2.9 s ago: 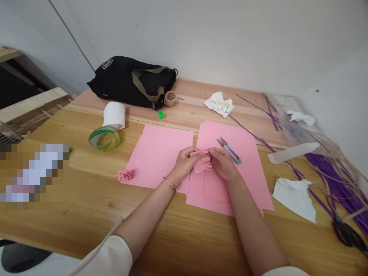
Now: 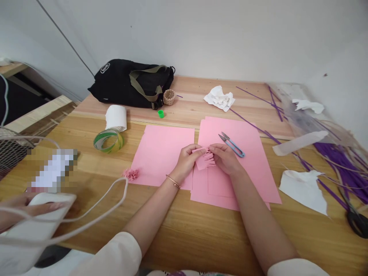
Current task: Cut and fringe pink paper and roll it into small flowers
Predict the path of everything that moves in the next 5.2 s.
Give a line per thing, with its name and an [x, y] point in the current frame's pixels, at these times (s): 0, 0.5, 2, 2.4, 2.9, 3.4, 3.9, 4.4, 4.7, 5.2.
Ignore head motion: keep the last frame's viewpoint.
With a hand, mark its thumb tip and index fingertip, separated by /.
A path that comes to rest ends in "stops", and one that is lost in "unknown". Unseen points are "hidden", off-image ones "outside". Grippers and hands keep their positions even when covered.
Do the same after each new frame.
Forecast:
left hand: [207, 150]/[204, 153] [206, 151]/[203, 152] [207, 151]/[205, 151] [207, 151]/[205, 151] [206, 153]/[206, 151] [201, 154]/[202, 143] [178, 152]/[179, 142] [181, 151]/[179, 142] stops

